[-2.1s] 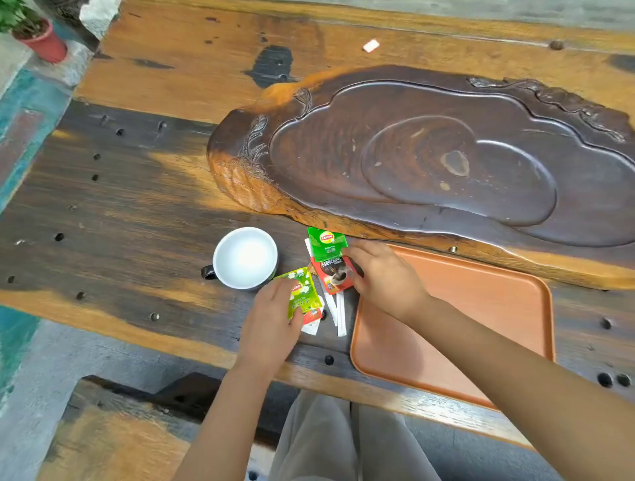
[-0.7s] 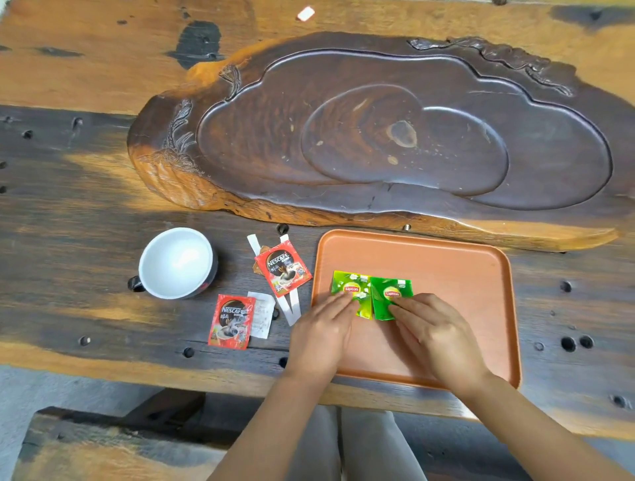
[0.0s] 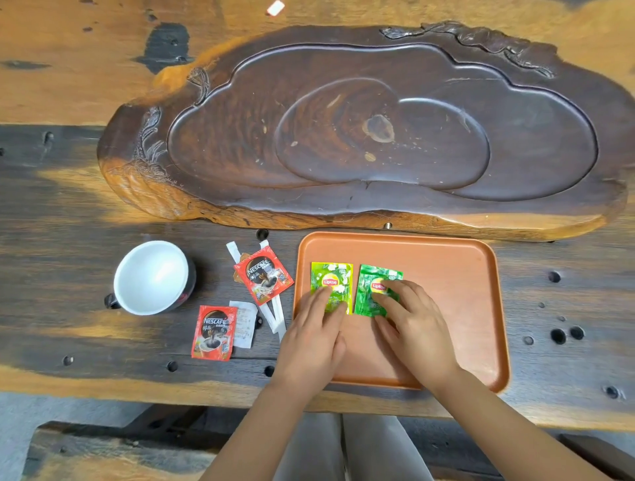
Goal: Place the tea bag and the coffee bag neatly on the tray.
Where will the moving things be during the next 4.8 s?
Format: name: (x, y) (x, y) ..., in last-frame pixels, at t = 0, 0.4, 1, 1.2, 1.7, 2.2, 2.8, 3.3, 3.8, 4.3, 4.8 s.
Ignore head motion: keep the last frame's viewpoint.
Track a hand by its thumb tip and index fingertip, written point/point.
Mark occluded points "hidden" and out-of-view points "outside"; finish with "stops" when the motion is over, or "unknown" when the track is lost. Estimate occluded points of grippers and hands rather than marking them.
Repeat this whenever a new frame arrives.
yellow-green Lipton tea bag: (331, 287) (330, 260) stops
dark green Lipton tea bag: (378, 291) (376, 266) (378, 261) (379, 256) (378, 261) stops
red Nescafe coffee packet: (214, 332) (214, 332) (214, 332) (214, 332) (213, 332) (204, 340) (238, 323) (322, 329) (325, 328) (328, 314) (327, 314)
red Nescafe coffee packet: (264, 275) (264, 275) (264, 275) (264, 275) (260, 275) (259, 280) (332, 276) (380, 330) (381, 329) (379, 315) (378, 313)
left hand: (336, 332)/(341, 307) (336, 303)/(339, 279) (337, 298)/(340, 277) (304, 311)/(305, 283) (216, 373)/(223, 331) (214, 371)/(221, 346) (244, 341)/(250, 328) (319, 358)/(324, 345) (328, 364)/(334, 337) (332, 349)/(336, 324) (325, 345)/(331, 322)
right hand: (381, 315)/(377, 297) (382, 287)/(377, 270) (381, 285)/(377, 263) (363, 289)/(357, 267) (287, 301)/(263, 280) (282, 308)/(270, 296) (355, 292)/(353, 295) (383, 343)/(380, 350) (390, 348)/(386, 328) (384, 333)/(380, 314) (382, 329)/(379, 309)

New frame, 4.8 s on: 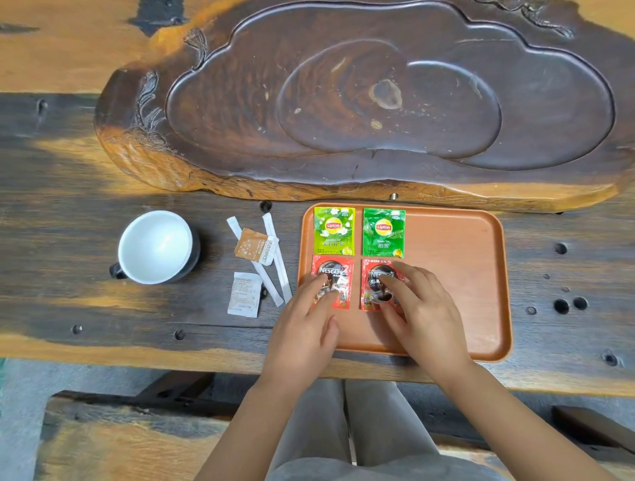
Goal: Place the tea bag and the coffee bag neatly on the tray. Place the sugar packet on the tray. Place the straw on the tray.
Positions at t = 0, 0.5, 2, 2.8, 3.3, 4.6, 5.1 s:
brown and white sugar packet: (245, 295) (248, 294) (328, 327) stops
brown and white sugar packet: (255, 247) (256, 247) (388, 312) (381, 331) (380, 329) hidden (375, 330)
white paper-wrapped straw: (256, 263) (256, 263) (256, 263) (256, 263) (256, 263) (243, 253) (234, 270)
white paper-wrapped straw: (279, 261) (279, 261) (279, 261) (279, 261) (279, 261) (266, 250) (293, 254)
left hand: (330, 314)/(336, 292) (253, 324)/(243, 291) (309, 323)/(314, 305) (343, 369)/(341, 338) (340, 375)/(340, 337) (243, 275)/(243, 278) (245, 272)/(255, 270)
right hand: (387, 298)/(383, 279) (280, 275)/(268, 247) (407, 324)/(403, 328) (390, 357)/(381, 339) (383, 373)/(375, 344) (277, 251)/(284, 247) (292, 248)/(286, 241)

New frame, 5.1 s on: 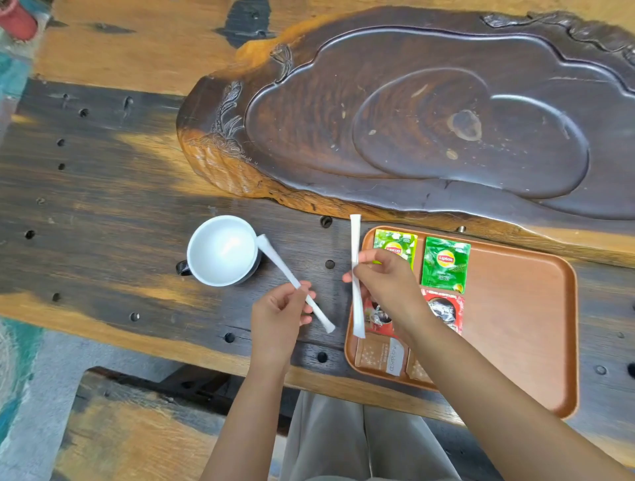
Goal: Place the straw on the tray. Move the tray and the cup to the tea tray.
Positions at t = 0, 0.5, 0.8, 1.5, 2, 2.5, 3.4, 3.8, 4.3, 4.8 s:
white paper-wrapped straw: (296, 284) (431, 307) (468, 321) (509, 330) (500, 327) (494, 323) (513, 119) stops
white paper-wrapped straw: (356, 276) (543, 330) (538, 341) (539, 342) (532, 337) (524, 333) (551, 126) stops
orange plastic tray: (463, 317) (463, 317) (463, 317) (463, 317) (463, 317) (463, 317) (465, 318) (466, 322) (480, 274) (484, 123)
left hand: (305, 287)/(315, 286) (432, 311)/(447, 316) (467, 324)/(482, 335) (493, 337)/(503, 300) (497, 363)/(518, 309) (501, 362)/(521, 308) (367, 305)/(355, 289) (351, 309)/(362, 301) (337, 268)/(351, 250) (348, 113)/(364, 110)
right hand: (356, 269)/(351, 262) (540, 321)/(537, 327) (543, 334)/(547, 320) (545, 358)/(539, 319) (530, 356)/(529, 317) (527, 354)/(524, 315) (559, 356)/(579, 321) (578, 347)/(568, 317) (612, 300)/(607, 258) (610, 139)/(602, 110)

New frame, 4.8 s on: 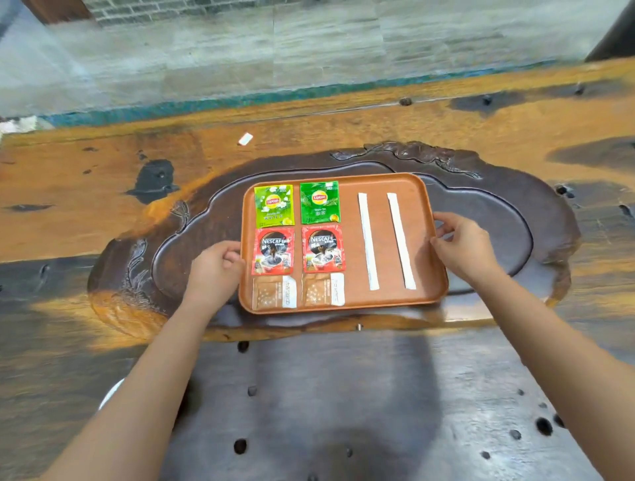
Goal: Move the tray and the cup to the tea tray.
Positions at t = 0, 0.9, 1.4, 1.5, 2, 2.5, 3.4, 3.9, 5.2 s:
orange plastic tray: (342, 243) (348, 228) stops
black cup with white interior: (111, 393) (111, 393) (111, 393) (111, 393) (111, 393) (149, 409) (152, 324) (217, 251) (233, 231)
left hand: (230, 260)/(247, 250) (257, 244)/(267, 231) (258, 253)/(266, 245) (260, 253)/(263, 246) (188, 356)/(193, 341) (119, 433)/(106, 417) (100, 363)/(102, 369) (170, 261)/(170, 266) (191, 232)/(192, 219)
right hand: (438, 236)/(427, 214) (435, 221)/(427, 201) (435, 227)/(430, 207) (432, 229)/(432, 215) (339, 347)/(332, 339) (306, 391)/(300, 361) (307, 396)/(294, 359) stops

